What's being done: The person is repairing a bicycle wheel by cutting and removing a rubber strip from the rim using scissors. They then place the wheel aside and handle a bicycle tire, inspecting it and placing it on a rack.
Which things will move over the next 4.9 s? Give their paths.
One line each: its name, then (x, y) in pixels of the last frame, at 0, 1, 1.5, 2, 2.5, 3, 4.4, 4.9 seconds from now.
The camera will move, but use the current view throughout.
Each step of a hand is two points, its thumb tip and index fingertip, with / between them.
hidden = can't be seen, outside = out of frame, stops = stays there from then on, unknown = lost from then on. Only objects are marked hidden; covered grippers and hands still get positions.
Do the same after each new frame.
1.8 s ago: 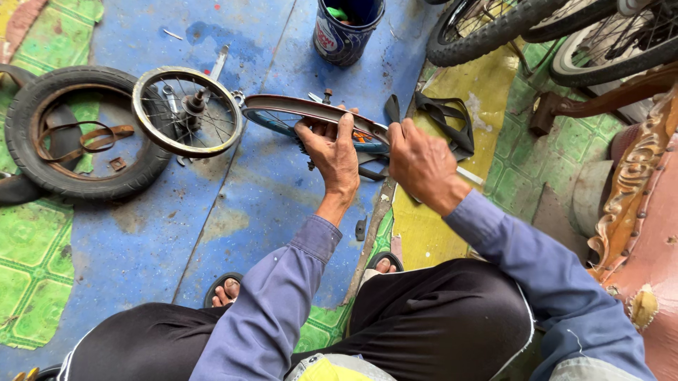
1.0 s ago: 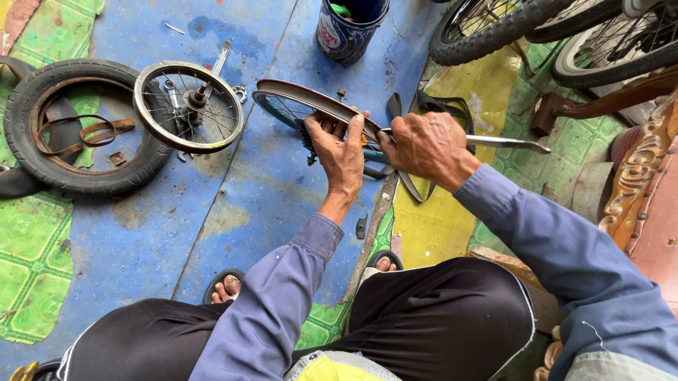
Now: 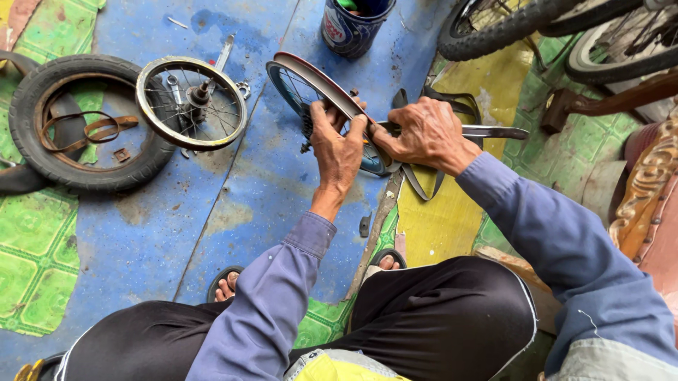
small blue-rimmed bicycle wheel with sprockets: (331, 115) (324, 111) (320, 109) (317, 111) (320, 111) (316, 108) (310, 107) (318, 102)
long flat metal tire lever: (456, 130) (412, 170) (392, 167) (396, 163) (417, 184) (383, 158) (397, 159) (388, 149)
left hand: (360, 115)/(342, 101) (332, 107)/(328, 86) (314, 101)/(305, 81) (314, 105)/(300, 84) (320, 106)/(310, 84) (324, 110)/(306, 87) (305, 108)/(294, 91) (327, 111)/(315, 90)
right hand: (373, 129)/(397, 130) (391, 166)/(400, 168) (380, 164)/(389, 167) (383, 157)/(391, 159) (369, 173)/(381, 174) (369, 159)/(380, 157) (357, 156)/(360, 146) (360, 146)/(355, 131)

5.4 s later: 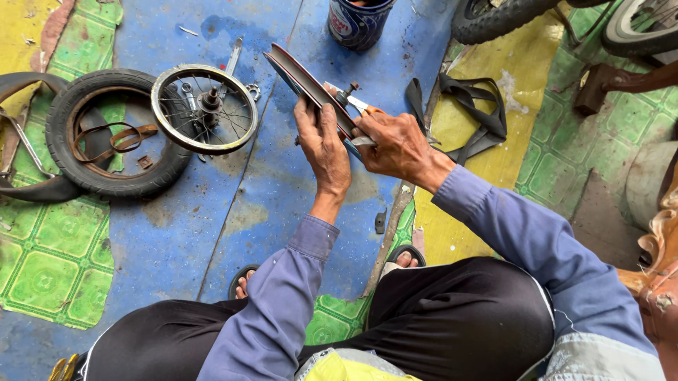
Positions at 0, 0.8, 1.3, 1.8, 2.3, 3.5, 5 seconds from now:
small blue-rimmed bicycle wheel with sprockets: (318, 102) (319, 107) (322, 107) (324, 105) (321, 104) (340, 110) (358, 140)
long flat metal tire lever: (392, 142) (393, 152) (386, 145) (396, 148) (390, 142) (405, 136) (435, 133)
left hand: (325, 108)/(311, 88) (310, 99)/(301, 82) (327, 94)/(325, 87) (340, 99)/(331, 92) (335, 96)/(328, 89) (345, 109)/(350, 98) (367, 120)/(369, 134)
right hand: (365, 139)/(359, 128) (382, 122)/(389, 123) (379, 143)/(386, 144) (388, 145)/(396, 143) (382, 142)/(387, 137) (390, 133)/(399, 115) (413, 120)/(422, 105)

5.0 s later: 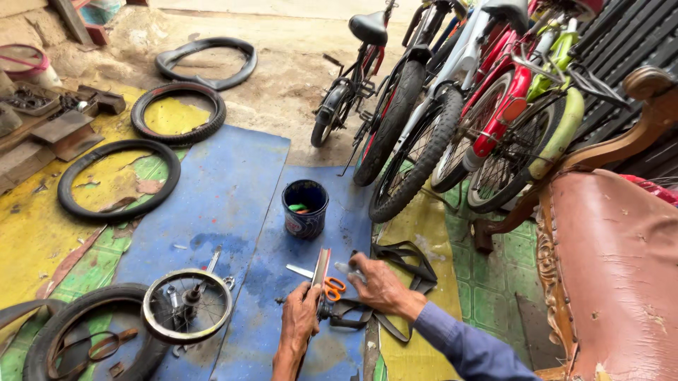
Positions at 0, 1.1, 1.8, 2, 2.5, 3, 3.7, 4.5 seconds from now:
small blue-rimmed bicycle wheel with sprockets: (315, 302) (332, 319) (333, 321) (332, 322) (327, 317) (312, 300) (292, 304) (302, 306)
long flat metal tire lever: (369, 284) (410, 246) (428, 249) (425, 249) (428, 258) (391, 263) (353, 278) (347, 276)
left hand: (319, 284)/(323, 295) (374, 310)/(365, 313) (378, 314)/(370, 316) (378, 315)/(370, 317) (366, 312)/(359, 315) (325, 277)/(322, 258) (305, 273)/(299, 268) (292, 266)/(294, 263)
right hand: (351, 277)/(354, 266) (394, 281)/(396, 279) (391, 282)/(377, 276) (390, 285)/(374, 283) (393, 286)/(368, 285) (352, 273)/(333, 259) (322, 277)/(307, 257) (330, 271)/(322, 255)

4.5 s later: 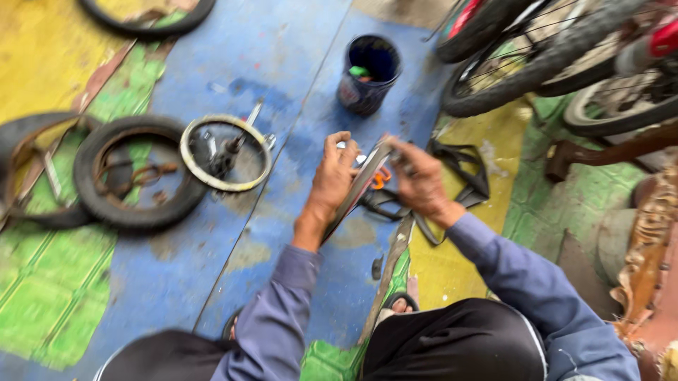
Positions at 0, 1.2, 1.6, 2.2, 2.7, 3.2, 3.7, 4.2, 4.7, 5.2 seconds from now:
small blue-rimmed bicycle wheel with sprockets: (352, 190) (388, 175) (395, 174) (404, 165) (395, 164) (387, 169) (375, 171) (360, 168) (356, 170) (345, 184)
long flat metal tire lever: (411, 173) (441, 144) (445, 143) (450, 142) (451, 136) (428, 182) (413, 225) (410, 250) (418, 251) (411, 249)
left hand: (350, 145)/(350, 141) (360, 208)/(360, 195) (366, 205)/(369, 205) (369, 197)/(374, 208) (349, 178)/(364, 185) (349, 166)/(392, 183) (348, 161)/(384, 171) (343, 164)/(371, 168) (346, 165)/(369, 169) (347, 176)/(361, 194)
right hand: (392, 161)/(388, 140) (434, 140)/(433, 127) (430, 143)/(431, 130) (450, 126)/(439, 128) (451, 136)/(449, 126) (423, 188)/(416, 179) (389, 228)/(389, 226) (377, 254)/(383, 252) (380, 258)/(388, 260) (370, 255)/(384, 255)

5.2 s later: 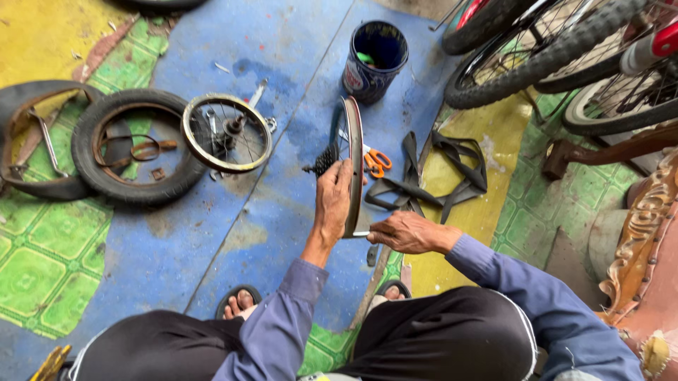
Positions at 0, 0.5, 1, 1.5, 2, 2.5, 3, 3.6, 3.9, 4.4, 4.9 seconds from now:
small blue-rimmed bicycle wheel with sprockets: (346, 167) (348, 165) (349, 168) (348, 166) (340, 164) (345, 161) (355, 171) (347, 217) (345, 225) (380, 179) (357, 201)
long flat metal tire lever: (408, 235) (415, 208) (414, 208) (417, 208) (447, 227) (417, 200) (407, 162) (362, 221) (384, 218) (406, 182) (382, 211)
left hand: (348, 158)/(362, 178) (346, 159)/(360, 177) (348, 160)/(361, 174) (352, 181)/(362, 162) (339, 173)/(349, 164) (349, 173)/(358, 152) (371, 190)/(370, 180) (308, 151)/(336, 180) (340, 167)/(346, 190) (373, 198)/(367, 208) (351, 176)/(350, 177)
right hand: (367, 238)/(381, 241) (379, 206)/(396, 215) (378, 207)/(402, 215) (379, 206)/(403, 215) (405, 225)/(431, 232) (399, 200)/(411, 207) (387, 149)/(380, 154) (363, 258)/(371, 245) (370, 240)/(371, 236) (384, 182)/(381, 183) (368, 227)/(370, 223)

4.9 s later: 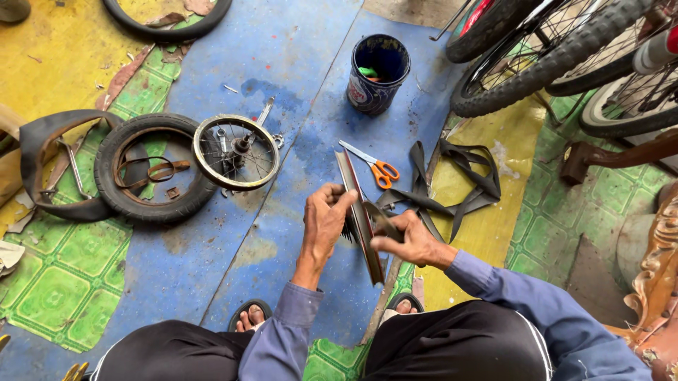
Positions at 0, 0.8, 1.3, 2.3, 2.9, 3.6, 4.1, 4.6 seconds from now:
small blue-rimmed bicycle wheel with sprockets: (358, 217) (368, 214) (209, 150) (36, 238) (5, 236) stops
long flat metal tire lever: (387, 224) (418, 201) (423, 192) (405, 212) (406, 217) (388, 148) (352, 192) (297, 146)
left hand: (354, 191)/(354, 191) (379, 207)/(371, 192) (207, 121)/(163, 70) (16, 216)/(11, 199) (19, 215)/outside (320, 203)/(336, 183) (279, 213)/(282, 209) (268, 219)/(271, 214)
right hand: (373, 242)/(375, 237) (403, 186)/(403, 193) (400, 187)/(402, 185) (401, 219)/(410, 225) (396, 209)/(401, 219) (376, 147)/(383, 148) (334, 184)/(339, 190) (308, 148)/(317, 140)

